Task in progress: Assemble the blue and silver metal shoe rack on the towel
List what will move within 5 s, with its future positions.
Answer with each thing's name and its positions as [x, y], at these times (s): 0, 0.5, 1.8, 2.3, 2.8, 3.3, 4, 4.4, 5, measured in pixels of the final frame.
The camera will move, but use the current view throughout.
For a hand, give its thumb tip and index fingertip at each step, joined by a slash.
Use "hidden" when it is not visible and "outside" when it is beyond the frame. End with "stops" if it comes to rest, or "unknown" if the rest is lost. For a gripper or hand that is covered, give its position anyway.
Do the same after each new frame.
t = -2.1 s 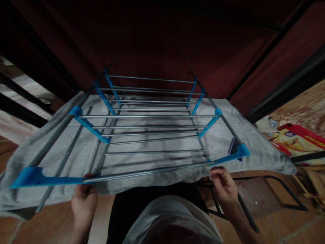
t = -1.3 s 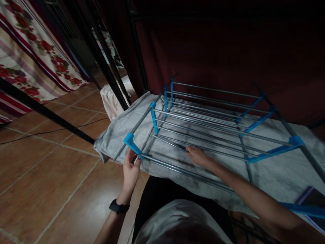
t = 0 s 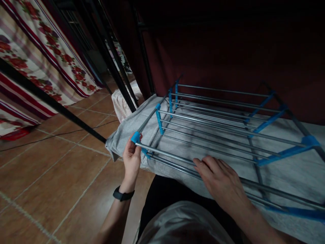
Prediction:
blue and silver shoe rack: [204, 136] [204, 136] [203, 136] [228, 130] [272, 135] [245, 131] [248, 129] [245, 128] [245, 130]
silver metal rod: [209, 170] [209, 169] [207, 168] [198, 164] [192, 165] [192, 165] [197, 160] [196, 159] [194, 161]
left hand: [143, 143]/[138, 135] [142, 143]/[139, 136] [142, 143]/[140, 136] [200, 152]/[199, 143] [303, 187]/[316, 169] outside outside outside outside
right hand: [201, 169]/[195, 162] [200, 168]/[193, 161] [198, 166]/[191, 160] [197, 161]/[192, 159] [193, 163]/[187, 156] [193, 162]/[187, 157] outside outside outside

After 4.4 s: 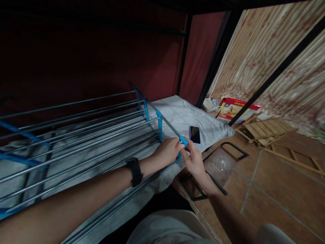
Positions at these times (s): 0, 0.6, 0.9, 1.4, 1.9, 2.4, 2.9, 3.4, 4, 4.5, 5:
blue and silver shoe rack: [109, 140] [109, 142] [109, 142] [110, 145] [110, 149] [110, 149] [111, 148] [110, 148] [109, 148] [107, 152] [98, 158]
silver metal rod: [104, 199] [105, 202] [106, 202] [111, 203] [117, 198] stops
left hand: [182, 146]/[182, 152] [181, 150]/[182, 156] [182, 151]/[184, 154] [183, 153]/[180, 153] [166, 206]/[182, 191] [158, 187]/[165, 174] [158, 181]/[165, 171] [158, 181]/[166, 169] [158, 181]/[166, 170] [158, 182]/[166, 170] [148, 203]/[157, 187]
right hand: [181, 149]/[181, 139] [181, 150]/[181, 139] [181, 151]/[179, 140] [180, 154]/[180, 139] [181, 167]/[177, 156] [180, 168]/[176, 164] [180, 167]/[176, 163] [176, 166]/[175, 162] [178, 166]/[175, 164] [176, 166]/[175, 166] [174, 165]/[176, 167]

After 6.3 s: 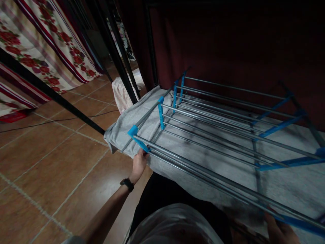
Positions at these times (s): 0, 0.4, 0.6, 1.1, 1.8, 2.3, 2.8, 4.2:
left hand: [147, 155]/[148, 151] [148, 153]/[148, 150] [147, 153]/[148, 151] [148, 153]/[148, 152] [150, 150]/[147, 145] [150, 149]/[148, 144] [149, 151]/[150, 146] [147, 152]/[149, 149]
right hand: [264, 212]/[263, 222] [264, 211]/[262, 223] [265, 210]/[263, 219] [265, 210]/[264, 215] [246, 222]/[242, 212] [179, 168]/[175, 159] [173, 161]/[170, 158] [145, 151]/[150, 151]

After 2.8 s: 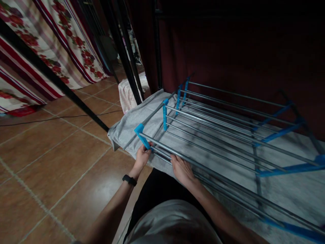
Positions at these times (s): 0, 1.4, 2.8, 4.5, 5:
right hand: [174, 162]/[170, 158] [147, 150]/[152, 150] [148, 150]/[151, 148] [148, 150]/[151, 151] unknown

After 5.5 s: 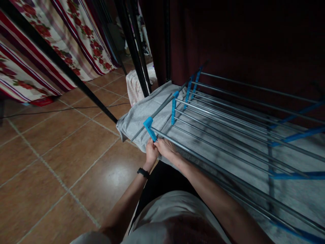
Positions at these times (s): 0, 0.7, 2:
left hand: [156, 143]/[158, 142] [155, 145]/[153, 132] [140, 121]/[151, 125]
right hand: [155, 143]/[156, 143] [160, 145]/[162, 135] [168, 137]/[163, 134]

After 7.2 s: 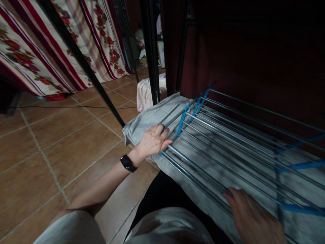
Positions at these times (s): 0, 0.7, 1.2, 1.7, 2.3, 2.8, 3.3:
silver metal rod: [229, 193] [227, 192] [216, 191] stops
left hand: [172, 142]/[169, 131] [169, 140]/[168, 131] [169, 133]/[171, 119] [189, 181]/[204, 186] [226, 184]/[236, 181] [261, 191]/[280, 193] [293, 194]/[308, 196]
right hand: [228, 200]/[229, 194] [226, 195]/[226, 192] [239, 225]/[226, 212] [271, 226]/[260, 210] unknown

